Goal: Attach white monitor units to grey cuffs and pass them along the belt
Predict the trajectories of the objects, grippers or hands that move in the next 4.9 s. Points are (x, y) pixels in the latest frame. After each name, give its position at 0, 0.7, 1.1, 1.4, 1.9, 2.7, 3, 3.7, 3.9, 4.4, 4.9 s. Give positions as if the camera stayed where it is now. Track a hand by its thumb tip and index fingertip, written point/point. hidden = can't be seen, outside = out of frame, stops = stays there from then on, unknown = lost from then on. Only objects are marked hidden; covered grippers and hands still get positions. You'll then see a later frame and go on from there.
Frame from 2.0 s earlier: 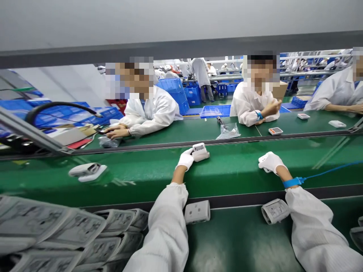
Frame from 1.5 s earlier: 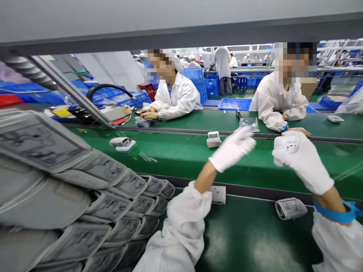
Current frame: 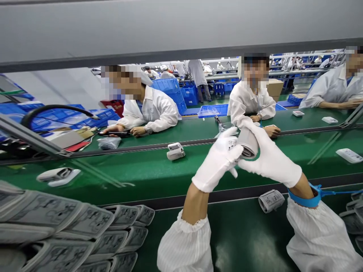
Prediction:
white monitor unit: (231, 144) (220, 150) (225, 147) (228, 150) (229, 151) (237, 144) (230, 145) (220, 142) (216, 145) (212, 152) (219, 152)
grey rolled cuff: (247, 142) (247, 143) (247, 143) (243, 147) (244, 148) (252, 147) (243, 150) (225, 162) (218, 165) (210, 173) (220, 171)
left hand: (246, 145)/(237, 128) (224, 132)/(221, 138) (212, 126)/(236, 145) (218, 131)/(236, 156) (223, 131)/(239, 153) (247, 161)/(238, 127) (236, 162)/(232, 128) (224, 142)/(226, 137) (215, 142)/(219, 141) (214, 155)/(214, 149) (226, 161)/(224, 149)

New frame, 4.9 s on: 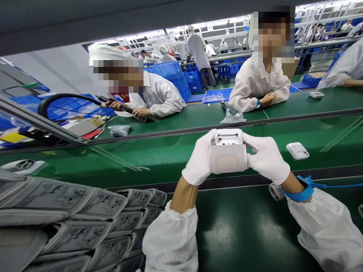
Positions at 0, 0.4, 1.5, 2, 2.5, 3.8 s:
white monitor unit: (228, 138) (232, 128) (245, 132) hidden hidden (188, 131)
grey rolled cuff: (229, 158) (233, 144) (245, 137) hidden hidden (190, 139)
white monitor unit: (297, 150) (297, 150) hidden (246, 127) (231, 117) (250, 118)
grey rolled cuff: (277, 191) (277, 191) (277, 191) (277, 191) (268, 177) (283, 111)
left hand: (236, 147)/(233, 134) (237, 138)/(235, 126) (249, 122)/(248, 122) (238, 119)/(245, 121) (242, 109)/(240, 114) (235, 99)/(249, 109)
right hand: (239, 153)/(229, 134) (243, 139)/(235, 134) unknown

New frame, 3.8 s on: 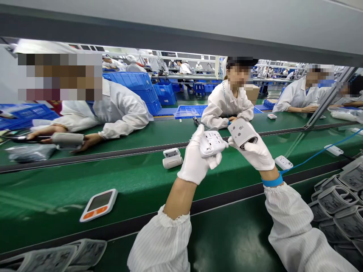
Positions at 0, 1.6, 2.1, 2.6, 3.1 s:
white monitor unit: (212, 142) (221, 143) (208, 131) (218, 137) (216, 136)
grey rolled cuff: (243, 133) (234, 145) (220, 144) (221, 156) (217, 153)
left hand: (202, 122)/(216, 131) (242, 152)/(227, 126) (223, 143)/(212, 123) (223, 139)/(222, 130) (225, 146)/(223, 134)
right hand: (243, 145)/(236, 119) (222, 159)/(226, 127) (215, 156)/(217, 131) (222, 152)/(219, 128) (223, 150)/(217, 135)

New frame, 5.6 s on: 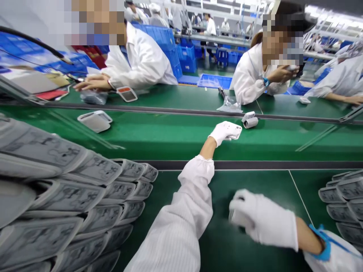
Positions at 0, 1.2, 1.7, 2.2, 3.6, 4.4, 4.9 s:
white monitor unit: (234, 131) (243, 113) hidden hidden (257, 100) (254, 107) (238, 121)
grey rolled cuff: (239, 215) (289, 115) (282, 106) (271, 110) (257, 122) (246, 126) (240, 130)
left hand: (239, 123)/(236, 123) (248, 101)/(246, 101) unknown
right hand: (242, 224)/(230, 210) (271, 129)/(282, 97) (266, 119)/(282, 82) (253, 124)/(270, 87) (265, 117)/(266, 93) (256, 123)/(254, 105) (244, 125)/(243, 121)

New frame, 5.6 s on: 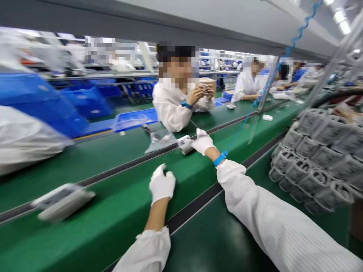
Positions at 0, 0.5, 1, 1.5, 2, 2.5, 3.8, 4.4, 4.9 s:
white monitor unit: (184, 141) (171, 149) stops
grey rolled cuff: (187, 147) (176, 157) stops
grey rolled cuff: hidden hidden (288, 218) (209, 223) (225, 195) (230, 196) stops
grey rolled cuff: hidden hidden hidden outside (197, 257) (219, 256) outside stops
left hand: (170, 172)/(165, 165) (172, 171)/(166, 164) (260, 234)/(269, 185) (232, 267)/(209, 246) (183, 255)/(192, 227) (214, 256)/(211, 254) outside outside outside

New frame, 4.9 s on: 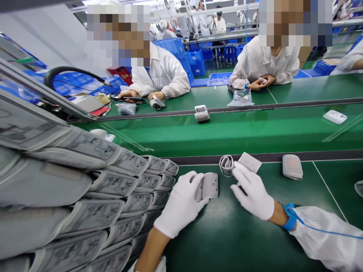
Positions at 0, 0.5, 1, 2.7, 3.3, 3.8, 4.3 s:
white monitor unit: (335, 116) (335, 116) (335, 116) (284, 103) (232, 100) (264, 113) (262, 115)
grey rolled cuff: (250, 162) (250, 162) (250, 162) (250, 162) (256, 143) (291, 103) (283, 111)
grey rolled cuff: (210, 185) (224, 199) (270, 193) (274, 187) stops
grey rolled cuff: (199, 188) (207, 201) (200, 175) (197, 169) stops
left hand: (202, 195)/(204, 174) (214, 208)/(211, 188) (203, 179)/(196, 160) (283, 102)/(272, 93) (220, 68)/(233, 83) (272, 74)/(274, 115) (265, 76)/(263, 120)
right hand: (232, 186)/(227, 171) (216, 219)/(215, 185) (268, 202)/(266, 181) unknown

